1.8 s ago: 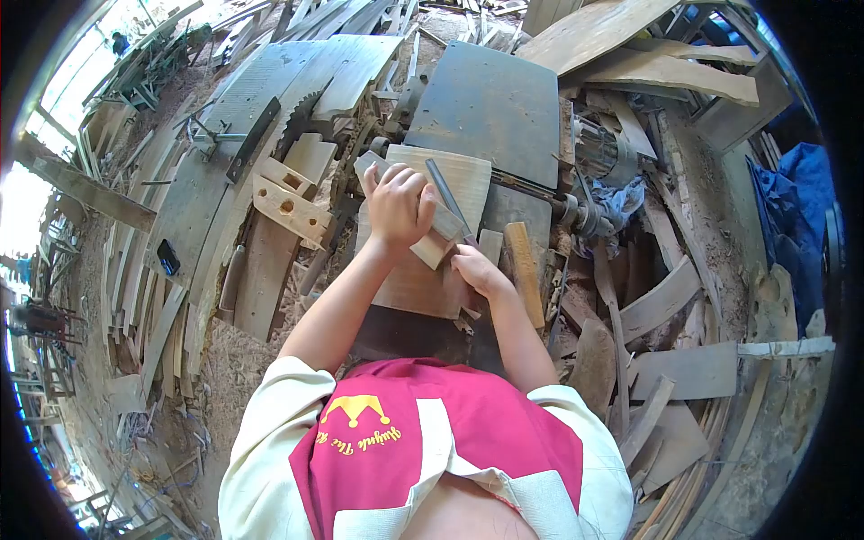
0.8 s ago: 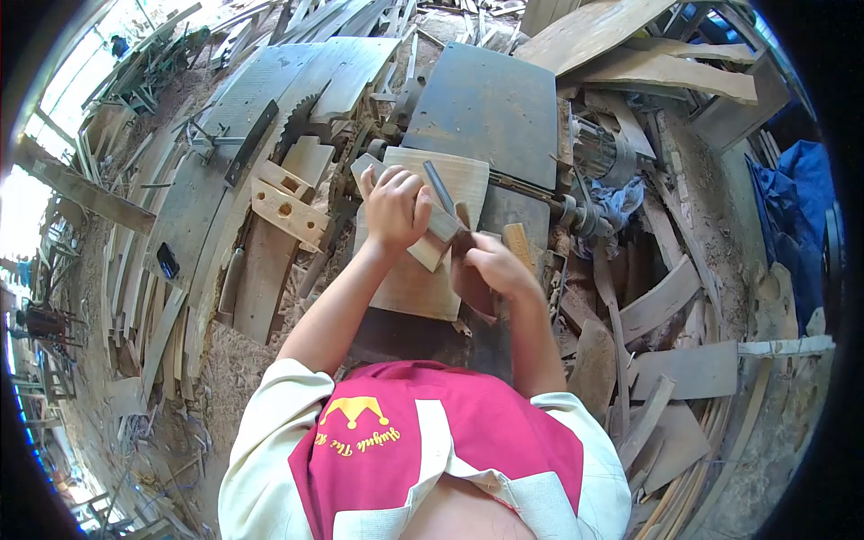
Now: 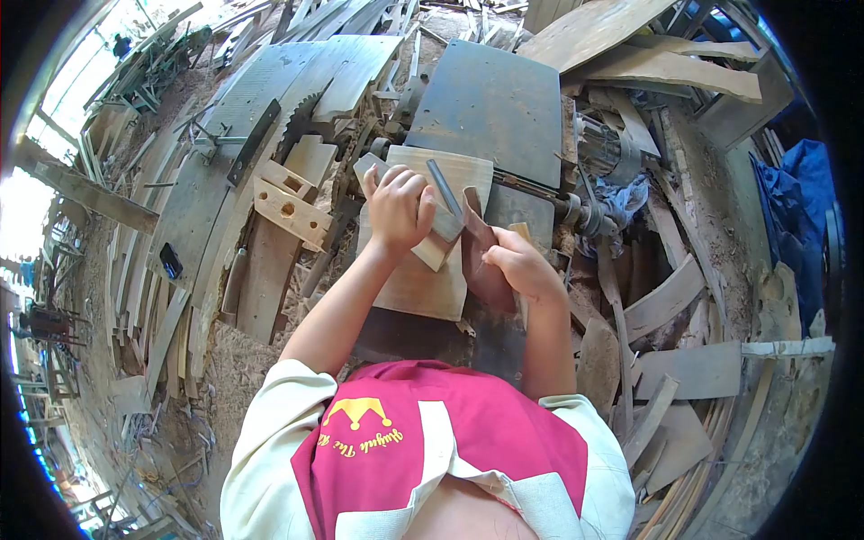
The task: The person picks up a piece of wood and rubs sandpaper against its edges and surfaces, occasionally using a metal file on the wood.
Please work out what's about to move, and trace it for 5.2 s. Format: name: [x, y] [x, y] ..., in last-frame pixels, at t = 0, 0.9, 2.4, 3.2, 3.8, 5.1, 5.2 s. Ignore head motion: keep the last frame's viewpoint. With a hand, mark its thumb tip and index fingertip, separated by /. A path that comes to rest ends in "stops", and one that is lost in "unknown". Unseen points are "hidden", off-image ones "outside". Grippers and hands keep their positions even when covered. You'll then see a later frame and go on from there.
folded reddish-brown sandpaper: [483, 259] [464, 278] [459, 266] [455, 263] [463, 252] [457, 260] [456, 259]
left hand: [430, 191]/[423, 194] [436, 183]/[424, 192] [461, 175]/[423, 200] stops
right hand: [486, 256]/[467, 247] [465, 260]/[456, 255] [466, 227]/[453, 229] [464, 222]/[451, 224] [483, 213]/[468, 212] [465, 226]/[455, 227] [464, 223]/[453, 224]

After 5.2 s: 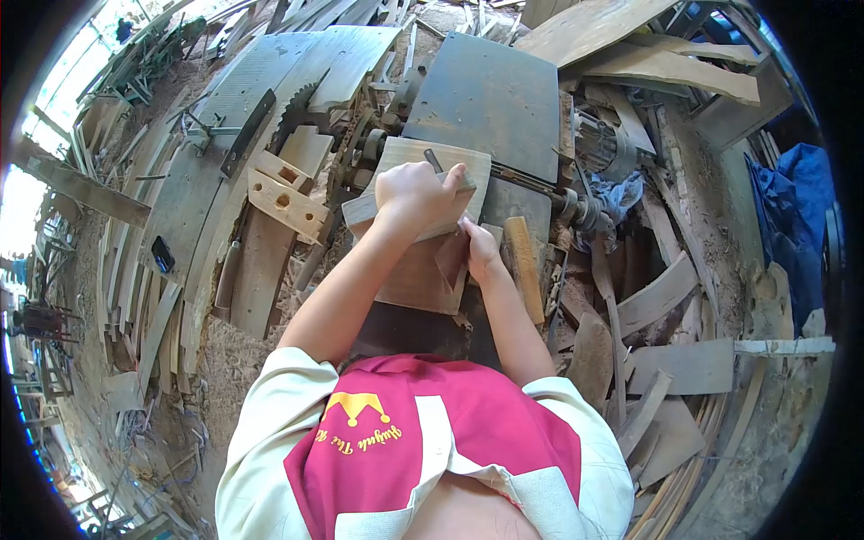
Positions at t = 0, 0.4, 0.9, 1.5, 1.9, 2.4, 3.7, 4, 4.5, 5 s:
folded reddish-brown sandpaper: [454, 252] [473, 218] [450, 255] [492, 236] [500, 231] [504, 214] [467, 225] [445, 198] [470, 225] [438, 190]
left hand: [463, 167]/[424, 191] [463, 169]/[423, 191] [461, 170]/[422, 191] [365, 201]/[353, 169] [386, 234]/[375, 208] [406, 219]/[381, 202] [409, 223]/[379, 204] [406, 222]/[378, 205] [404, 227]/[379, 208] [421, 242]/[390, 217]
right hand: [462, 216]/[451, 217] [493, 186]/[475, 184] [467, 221]/[453, 221] [515, 211]/[502, 208] [530, 206]/[515, 203] [517, 213]/[507, 206] [462, 215]/[459, 195] [431, 227]/[431, 195] [474, 208]/[463, 197] [444, 211]/[429, 196]

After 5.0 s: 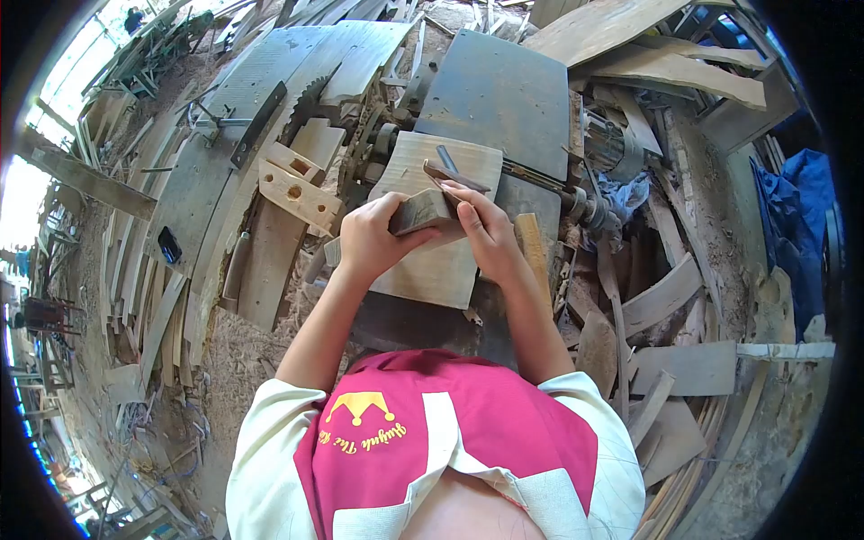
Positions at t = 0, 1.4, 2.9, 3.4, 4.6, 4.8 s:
thick wooden block: [423, 216] [444, 228] [432, 233] [403, 225] [410, 216] [424, 217]
folded reddish-brown sandpaper: [456, 182] [486, 235] [497, 210] [466, 203] [445, 175] [467, 177]
left hand: [438, 233]/[406, 209] [443, 244]/[417, 213] [383, 244]/[378, 227] [365, 234]/[334, 217] [411, 228]/[384, 189] [417, 234]/[392, 197]
right hand: [463, 203]/[447, 188] [500, 216]/[489, 215] [487, 227]/[494, 198] [474, 196]/[469, 188] [435, 209]/[431, 191] [465, 191]/[459, 186]

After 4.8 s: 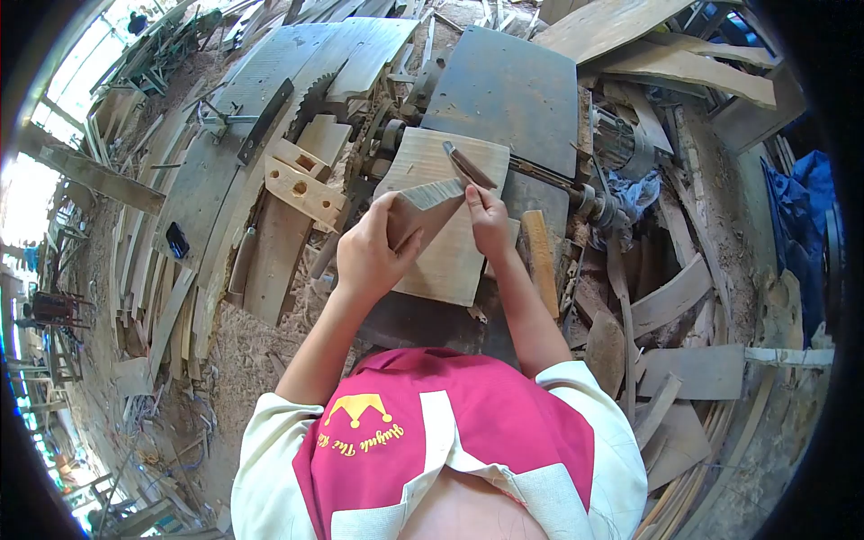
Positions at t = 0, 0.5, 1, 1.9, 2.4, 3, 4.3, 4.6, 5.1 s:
thick wooden block: [424, 213] [428, 222] [430, 233] [439, 246] [436, 233] [410, 213] [432, 181] [433, 175] [427, 171]
folded reddish-brown sandpaper: [471, 173] [463, 177] [466, 198] [456, 207] [503, 245] [512, 238] [454, 191] [456, 174] [449, 198]
left hand: [418, 230]/[392, 193] [426, 236]/[399, 205] [426, 251]/[403, 221] [445, 263]/[426, 234] [421, 253]/[400, 224] [392, 245]/[365, 207] [422, 177]/[398, 160] [427, 179]/[408, 169] [417, 176]/[414, 141]
right hand: [469, 187]/[463, 182] [470, 187]/[465, 184] [474, 204]/[467, 206] [472, 227]/[460, 223] [516, 223]/[503, 229] [532, 222]/[519, 224] [449, 182]/[443, 161] [447, 164]/[441, 146] [444, 219]/[436, 198]

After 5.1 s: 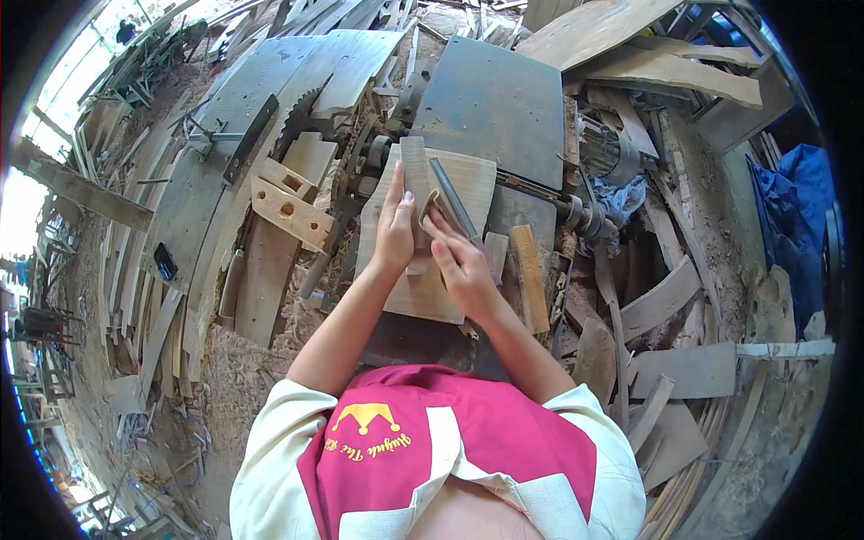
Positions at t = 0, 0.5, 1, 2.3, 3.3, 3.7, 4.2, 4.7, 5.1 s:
thick wooden block: [416, 193] [415, 205] [413, 199] [415, 199] [423, 192] [420, 199] [400, 196] [372, 237] [378, 270]
folded reddish-brown sandpaper: [439, 223] [429, 164] [435, 182] [432, 175] [449, 256] [491, 271] [497, 268] [512, 256] [453, 259]
left hand: [406, 198]/[402, 162] [407, 195]/[399, 163] [408, 195]/[403, 165] [407, 194]/[403, 162] [409, 195]/[401, 165] [427, 262]/[384, 216] [409, 245]/[380, 220] [363, 228]/[357, 192] [428, 289]/[412, 259]
right hand: [435, 245]/[426, 222] [414, 175]/[419, 155] [419, 193]/[418, 175] [420, 189]/[423, 171] [446, 269]/[442, 243] [507, 252]/[498, 241] [516, 251]/[507, 239] [534, 241]/[522, 233] [461, 248]/[447, 242]

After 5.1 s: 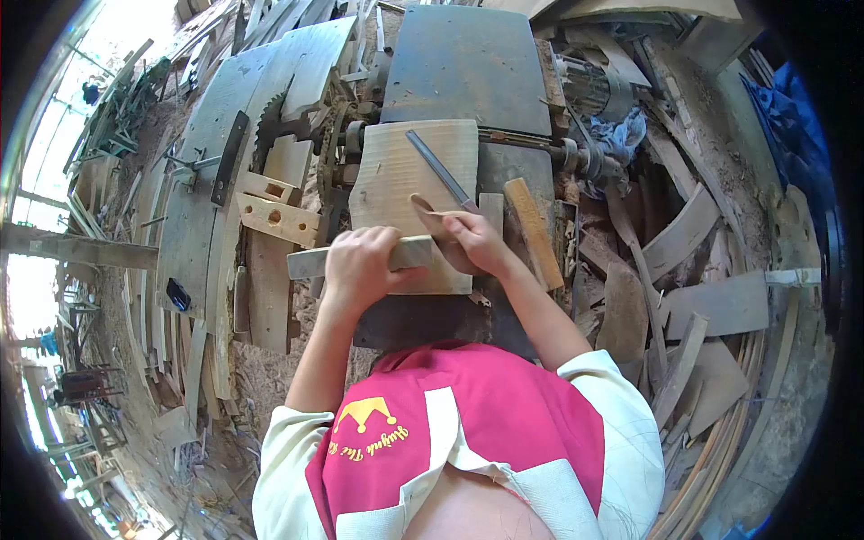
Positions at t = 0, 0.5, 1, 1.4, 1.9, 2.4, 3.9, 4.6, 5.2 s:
thick wooden block: [362, 258] [363, 245] [361, 241] [361, 239] [360, 242] [360, 239] [352, 243] [363, 245] [356, 248]
folded reddish-brown sandpaper: [441, 229] [432, 222] [434, 227] [450, 246] [445, 243] [449, 247] [402, 179] [411, 182] [407, 184]
left hand: [416, 267]/[394, 240] [420, 253]/[386, 235] [423, 250]/[385, 232] [423, 250]/[386, 230] [423, 253]/[386, 233] [424, 247]/[384, 229] [305, 269]/[300, 237] [340, 260]/[315, 252] [355, 268]/[305, 263]
right hand: [446, 217]/[433, 214] [442, 214]/[424, 223] [435, 208]/[423, 221] [427, 216]/[427, 233] [428, 214]/[425, 234] [432, 207]/[424, 225] [410, 193]/[410, 187] [420, 190]/[421, 184] [412, 199]/[410, 193]

